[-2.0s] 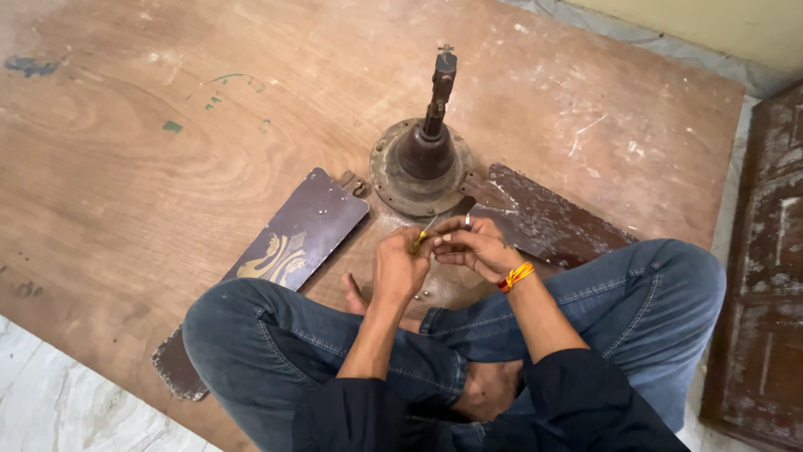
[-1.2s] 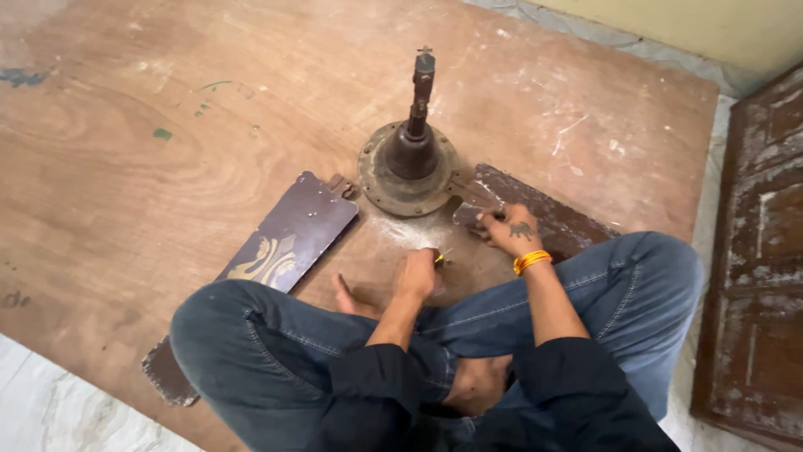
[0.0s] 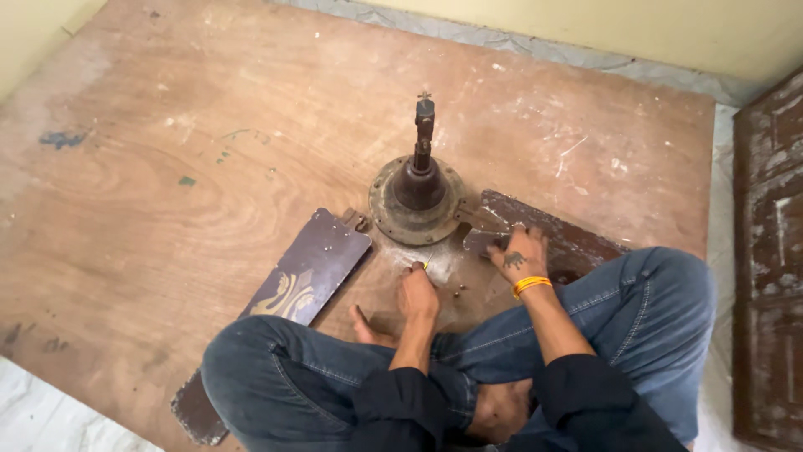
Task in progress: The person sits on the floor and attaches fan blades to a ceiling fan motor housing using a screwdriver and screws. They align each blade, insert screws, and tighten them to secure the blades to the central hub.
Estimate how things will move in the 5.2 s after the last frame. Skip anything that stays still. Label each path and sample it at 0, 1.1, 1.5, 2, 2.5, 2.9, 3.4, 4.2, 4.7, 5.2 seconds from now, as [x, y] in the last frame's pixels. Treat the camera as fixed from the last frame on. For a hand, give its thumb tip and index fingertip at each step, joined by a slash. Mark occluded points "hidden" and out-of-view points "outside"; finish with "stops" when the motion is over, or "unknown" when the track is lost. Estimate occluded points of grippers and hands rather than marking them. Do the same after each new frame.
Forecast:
yellow screwdriver: [425, 265] hidden hidden [397, 285] stops
brown fan blade with gold motif: [561, 247] [601, 237] [663, 165] [488, 184] [201, 234] outside [158, 360] [253, 312] [255, 307] [263, 305]
left hand: [425, 278]/[419, 264] [425, 255]/[421, 250] [434, 245]/[432, 245] [525, 264]/[497, 219] [299, 219]/[224, 206] outside [231, 326]/[234, 291] [259, 343]/[228, 313] [260, 325]/[236, 296] [272, 314]/[253, 289]
right hand: [487, 250]/[511, 228] [530, 235]/[532, 203] [655, 158]/[656, 182] [411, 275]/[379, 234] outside/[121, 434] [459, 249]/[449, 223] [517, 250]/[518, 238] [505, 271]/[503, 263] [497, 280]/[500, 273] [496, 285]/[497, 278]

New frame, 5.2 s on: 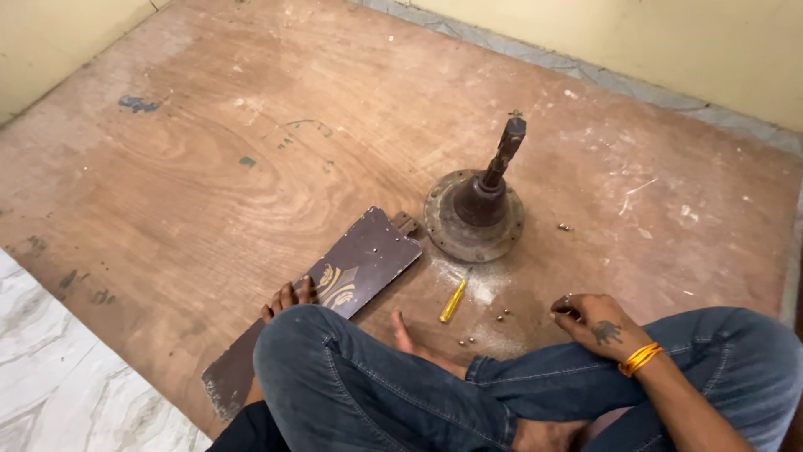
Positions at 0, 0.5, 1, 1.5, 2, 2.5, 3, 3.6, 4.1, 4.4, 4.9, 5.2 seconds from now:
yellow screwdriver: [454, 298] [454, 298] [454, 298] [454, 298] [454, 298] [459, 294] [463, 291] [506, 237] [500, 252] [500, 255] [489, 247] [497, 249]
brown fan blade with gold motif: [314, 295] [312, 297] [303, 294] [301, 289] stops
left hand: [318, 305]/[304, 278] [317, 307]/[308, 280] [313, 301]/[301, 275] [307, 295]/[289, 270] [261, 211]/[262, 198] [452, 300]/[450, 293] [447, 302]/[447, 292] [473, 240]/[474, 218] [489, 247]/[488, 226] [493, 250]/[491, 229] [481, 231]/[475, 212] [472, 228]/[473, 223]
right hand: [556, 315]/[556, 308] [554, 315]/[554, 308] [552, 316]/[552, 307] [556, 321]/[553, 314] [558, 307]/[553, 297] [513, 294]/[510, 279] [499, 294]/[498, 273] [548, 249]/[536, 248] [515, 270]/[508, 286] [513, 271]/[503, 289] [510, 276]/[499, 288] [517, 269]/[511, 263]

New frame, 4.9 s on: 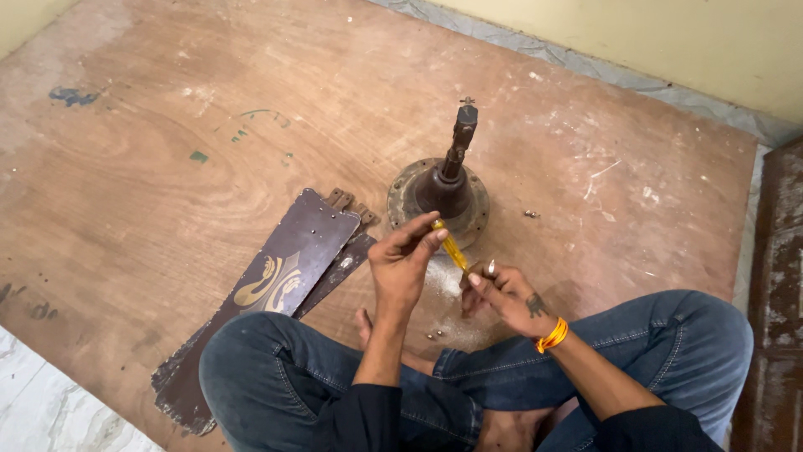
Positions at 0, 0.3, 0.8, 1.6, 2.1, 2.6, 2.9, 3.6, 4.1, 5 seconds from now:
yellow screwdriver: [453, 249] [462, 249] [459, 253] [417, 272] [483, 260] [419, 257] [422, 290] stops
left hand: [443, 235]/[436, 214] [434, 230]/[436, 224] [431, 230]/[435, 229] [390, 260]/[381, 265] [428, 280]/[429, 258] [393, 255]/[393, 251] [404, 282]/[395, 273] [411, 281]/[400, 268] [412, 276]/[403, 269] [415, 264]/[411, 256]
right hand: [476, 277]/[466, 289] [483, 268]/[478, 262] [484, 270]/[474, 284] [468, 285]/[465, 281] [490, 267]/[487, 269] [489, 265]/[486, 266] [490, 249]/[486, 244] [448, 110]/[434, 80] [440, 99]/[472, 95] [453, 87]/[482, 109]

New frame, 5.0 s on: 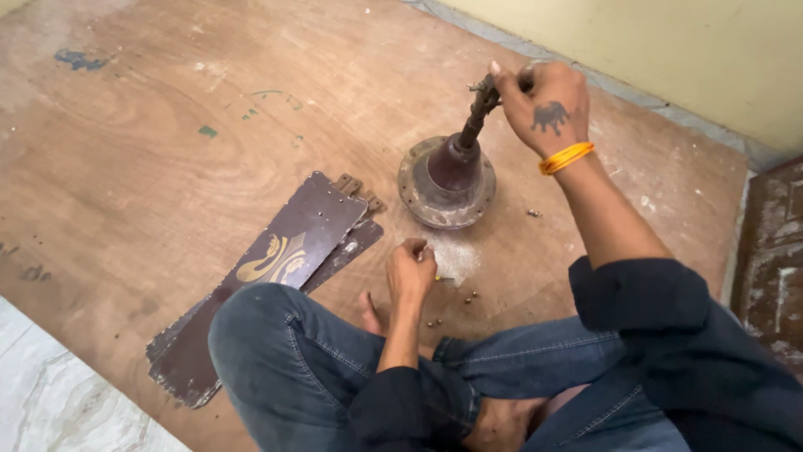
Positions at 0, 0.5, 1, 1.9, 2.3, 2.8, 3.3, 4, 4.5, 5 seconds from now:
left hand: [427, 248]/[422, 241] [446, 208]/[442, 199] [438, 214]/[440, 207] [440, 225]/[441, 221] [441, 230]/[442, 226] [442, 229]/[444, 226] [442, 228]/[442, 225] [487, 146]/[470, 89] [479, 128]/[468, 91] [471, 109]/[470, 95]
right hand: [493, 70]/[517, 95] [483, 87]/[509, 52] [668, 136]/[583, 173] [511, 115]/[538, 99] [479, 105]/[493, 99] [475, 98]/[495, 103] [480, 115]/[485, 88] [480, 121]/[472, 86] [477, 123]/[468, 85] [473, 123]/[470, 89]

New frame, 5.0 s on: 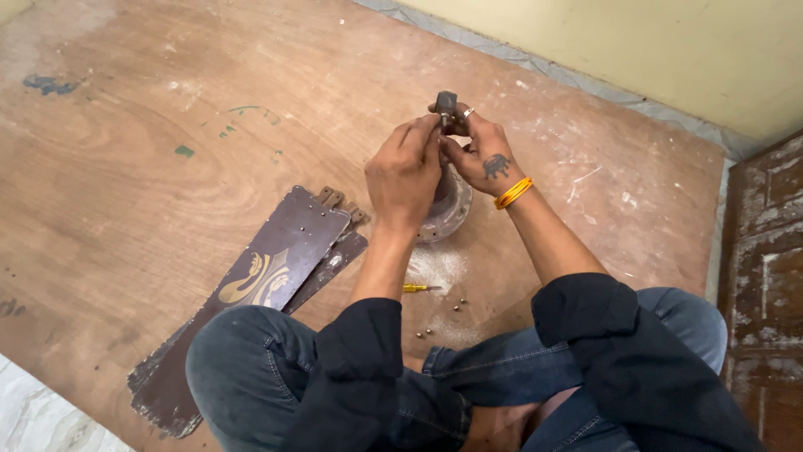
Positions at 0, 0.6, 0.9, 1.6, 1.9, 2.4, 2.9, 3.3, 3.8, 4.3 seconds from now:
left hand: [434, 128]/[432, 114] [436, 126]/[435, 118] [434, 122]/[434, 123] [432, 119]/[435, 120] [435, 115]/[437, 125] [436, 117]/[435, 139] [436, 119]/[440, 144] [428, 123]/[439, 137] [386, 151]/[387, 144] [236, 284]/[220, 262]
right hand: [441, 139]/[435, 105] [443, 141]/[435, 107] [441, 141]/[435, 107] [442, 140]/[437, 108] [443, 141]/[438, 109] [442, 142]/[439, 111] [443, 145]/[441, 111] [450, 147]/[439, 111] [443, 145]/[445, 112] [468, 164]/[475, 117]

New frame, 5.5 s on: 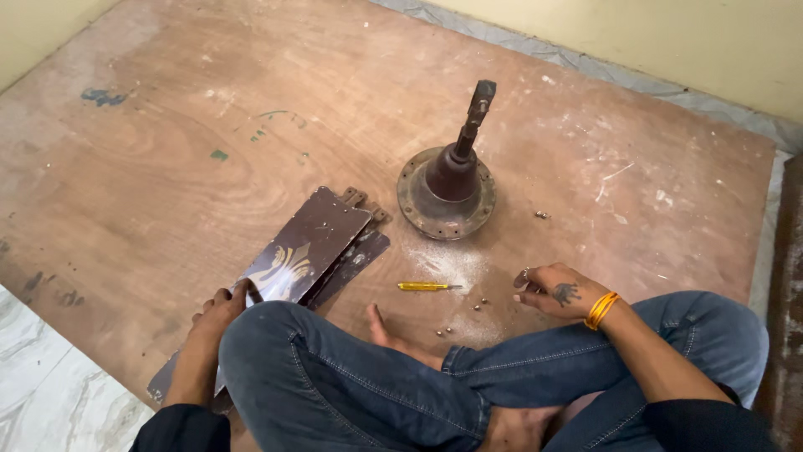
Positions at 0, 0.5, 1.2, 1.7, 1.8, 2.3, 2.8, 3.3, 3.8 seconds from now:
brown fan blade with gold motif: [263, 286] [259, 289] [256, 292] [239, 296] [236, 297] [210, 304] [255, 244] [547, 236] [668, 206]
left hand: [259, 314]/[249, 287] [260, 308]/[255, 294] [256, 310]/[245, 283] [259, 315]/[232, 270] [258, 316]/[233, 271] [253, 320]/[221, 253] [225, 322]/[219, 203] [501, 309]/[507, 200] [610, 298]/[623, 206]
right hand: [520, 297]/[521, 285] [519, 300]/[520, 288] [518, 303]/[522, 290] [517, 306]/[520, 294] [517, 306]/[519, 294] [518, 307]/[519, 295] [504, 308]/[503, 295] [585, 292]/[572, 231] [696, 241]/[675, 167]

